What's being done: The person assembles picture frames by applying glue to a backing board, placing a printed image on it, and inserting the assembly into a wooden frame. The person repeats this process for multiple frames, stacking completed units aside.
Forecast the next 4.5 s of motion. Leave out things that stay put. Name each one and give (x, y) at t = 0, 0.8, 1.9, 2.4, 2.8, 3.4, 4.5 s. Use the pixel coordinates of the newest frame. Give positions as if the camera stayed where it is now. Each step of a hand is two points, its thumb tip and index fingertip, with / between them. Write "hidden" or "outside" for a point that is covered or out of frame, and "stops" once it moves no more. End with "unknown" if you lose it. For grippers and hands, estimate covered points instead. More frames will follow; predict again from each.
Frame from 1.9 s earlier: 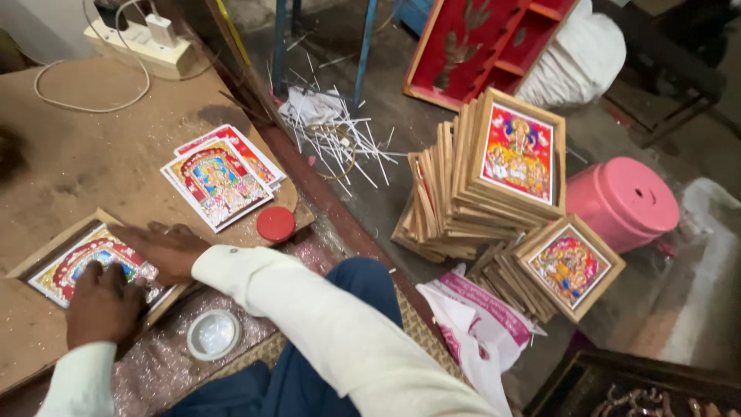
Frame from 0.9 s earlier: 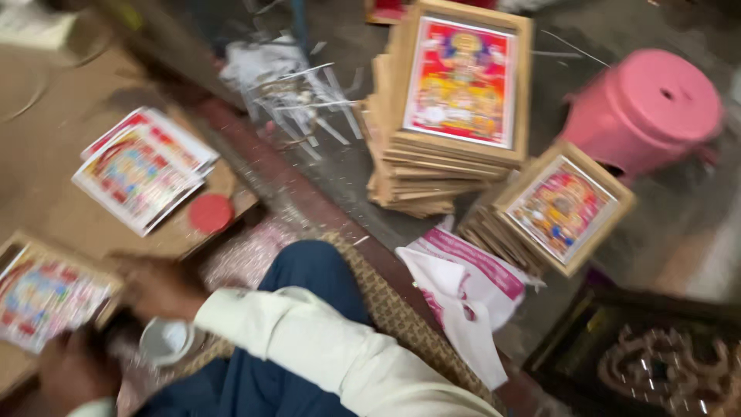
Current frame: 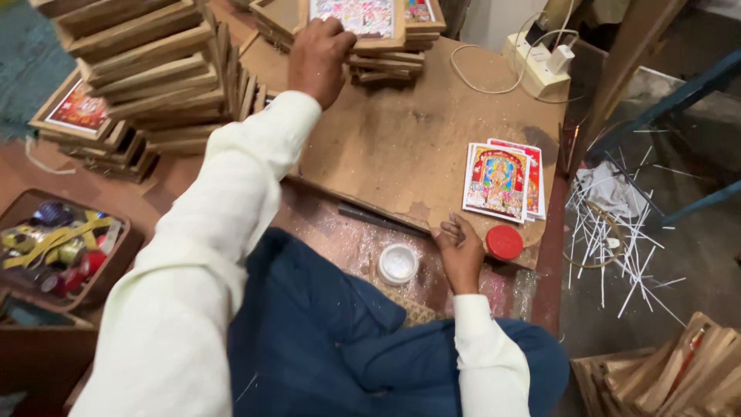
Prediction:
wooden frame with deity picture: (353, 14) (412, 20) (412, 20) hidden hidden hidden hidden
wooden frame with backing board: (278, 12) (286, 31) (360, 103) (393, 183) (389, 184) (383, 185) (387, 197)
colorful deity print with white back: (498, 181) (498, 181) (498, 181) (498, 181) (498, 181) (503, 192) (490, 196)
left hand: (345, 48)/(352, 45) (327, 27)/(331, 21) (321, 148)/(322, 139) (351, 202)/(358, 190) (402, 228)/(407, 214) (417, 244)/(418, 244) (371, 157)/(373, 158)
right hand: (436, 232)/(452, 215) (418, 257)/(427, 236) (443, 225)/(477, 207) (474, 229)/(505, 213) (498, 224)/(528, 207) (486, 232)/(493, 208) (479, 234)/(483, 214)

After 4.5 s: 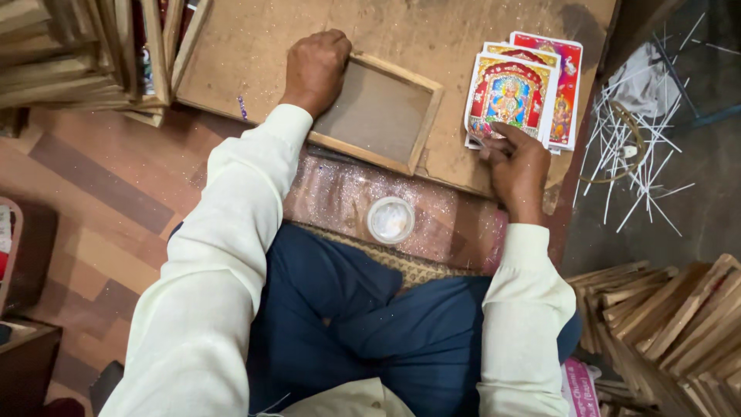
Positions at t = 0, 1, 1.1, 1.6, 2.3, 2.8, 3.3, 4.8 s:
wooden frame with backing board: (370, 112) (358, 101) (355, 92) (349, 80) (354, 94) (366, 96) (396, 107) (384, 85)
colorful deity print with white back: (508, 104) (592, 94) (585, 99) (548, 81) (380, 99) (367, 95) (395, 105) (386, 84)
left hand: (342, 51)/(345, 52) (373, 153)/(382, 146) (370, 138)/(377, 133) (417, 102)/(417, 99) (355, 128)/(347, 92) (359, 134)/(350, 97) (373, 120)/(367, 95) (372, 126)/(360, 80)
right hand: (488, 153)/(494, 126) (583, 125)/(648, 108) (578, 124)/(643, 109) (554, 113)/(620, 89) (425, 135)/(461, 111) (438, 172)/(444, 142) (407, 245)/(406, 216) (434, 192)/(432, 167)

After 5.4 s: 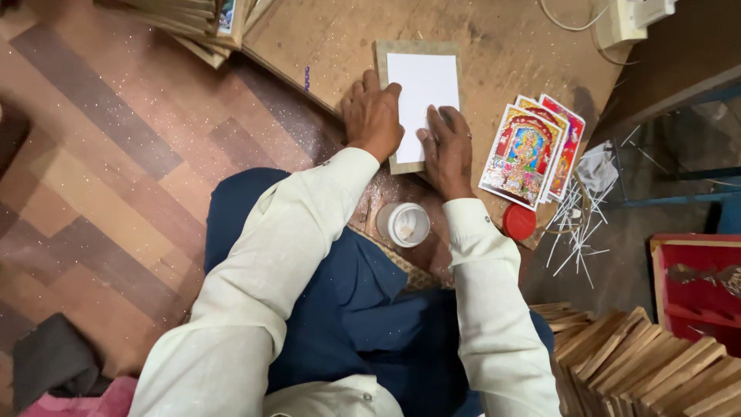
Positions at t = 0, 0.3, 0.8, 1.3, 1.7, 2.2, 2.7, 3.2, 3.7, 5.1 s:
left hand: (391, 124)/(395, 98) (390, 126)/(397, 91) (389, 123)/(393, 112) (393, 120)/(394, 112) (390, 122)/(394, 118) (384, 119)/(386, 114) (389, 110)/(387, 106) (382, 117)/(387, 113) (381, 118)/(388, 113) (392, 118)/(398, 108)
right hand: (423, 133)/(431, 111) (433, 122)/(442, 104) (443, 87)/(450, 67) (403, 86)/(402, 66) (453, 80)/(451, 65) (448, 121)/(449, 103) (399, 139)/(401, 117) (407, 175)/(408, 153) (447, 168)/(451, 151) (413, 178)/(430, 146)

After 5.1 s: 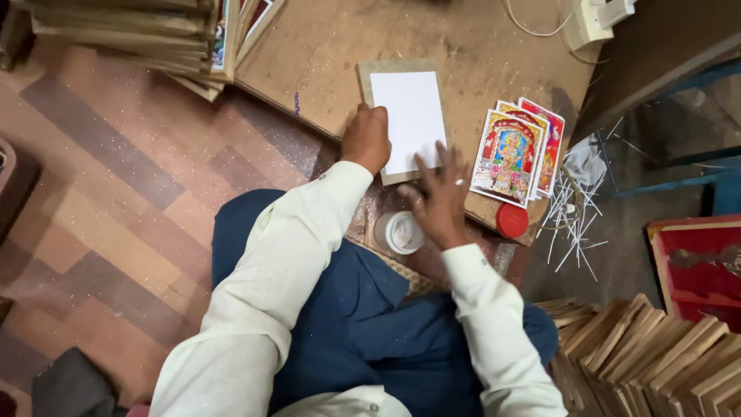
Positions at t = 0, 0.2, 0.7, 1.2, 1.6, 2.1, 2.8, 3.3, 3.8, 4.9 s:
wooden frame with backing board: (405, 120) (402, 118) (367, 41) (373, 112) (392, 119) (390, 124) (386, 124) (383, 124) stops
colorful deity print with white back: (410, 122) (410, 116) (507, 131) (462, 121) (407, 106) (400, 119) (388, 124) (384, 125) (384, 124) (378, 124)
left hand: (376, 132)/(382, 122) (375, 133)/(360, 117) (358, 105)/(350, 95) (355, 169)/(364, 161) (340, 86)/(334, 76) (376, 114)/(386, 94) (363, 142)/(369, 132) (360, 144)/(366, 133) (366, 158)/(375, 127) (404, 122)/(401, 84)
right hand: (402, 186)/(415, 155) (401, 185)/(416, 159) (531, 169)/(544, 146) (494, 160)/(492, 139) (434, 132)/(428, 131) (430, 150)/(421, 155) (419, 190)/(454, 165) (410, 190)/(433, 151) (407, 187)/(430, 148) (384, 174)/(426, 141)

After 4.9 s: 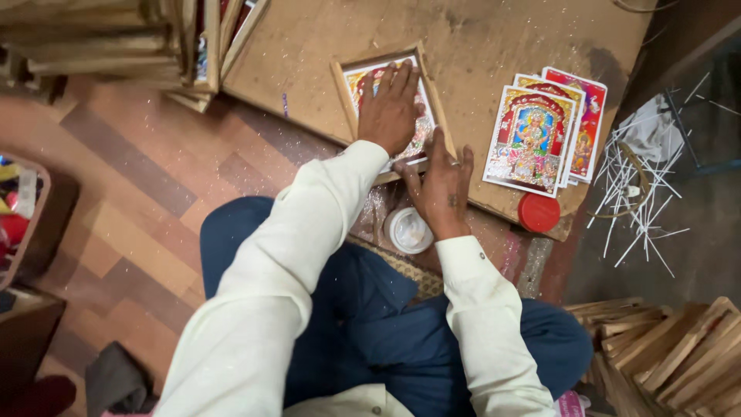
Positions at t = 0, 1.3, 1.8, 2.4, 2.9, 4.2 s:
wooden frame with backing board: (391, 114) (407, 115) (394, 110) (386, 109) (387, 107) (383, 94)
colorful deity print with white back: (391, 114) (404, 116) (394, 110) (387, 109) (387, 108) (383, 96)
left hand: (419, 108)/(412, 67) (373, 107)/(374, 98) (430, 102)/(420, 57) (421, 155)/(419, 79) (406, 133)/(414, 71) (424, 113)/(394, 68)
right hand: (398, 166)/(441, 127) (389, 170)/(423, 94) (441, 174)/(469, 126) (435, 159)/(449, 119) (443, 137)/(442, 125) (432, 152)/(443, 110)

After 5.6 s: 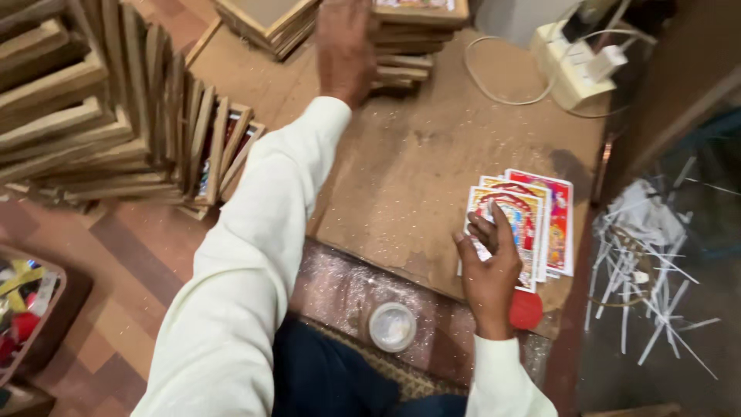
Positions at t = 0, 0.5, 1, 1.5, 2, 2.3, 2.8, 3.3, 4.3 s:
wooden frame with backing board: (264, 12) (258, 37) (322, 120) (393, 212) (381, 218) (383, 221) (388, 201) (376, 193) (367, 200)
colorful deity print with white back: (505, 237) (505, 237) (505, 237) (504, 229) (508, 214) (547, 192) (549, 208) (542, 194) (399, 202)
left hand: (365, 33)/outside (280, 60)/(276, 30) unknown
right hand: (459, 238)/(493, 206) (457, 243)/(486, 212) (504, 259)/(548, 219) (503, 272)/(510, 224) (542, 236)/(579, 208) (581, 242)/(660, 239) (573, 237)/(641, 233) (576, 234)/(637, 229) (420, 240)/(464, 221)

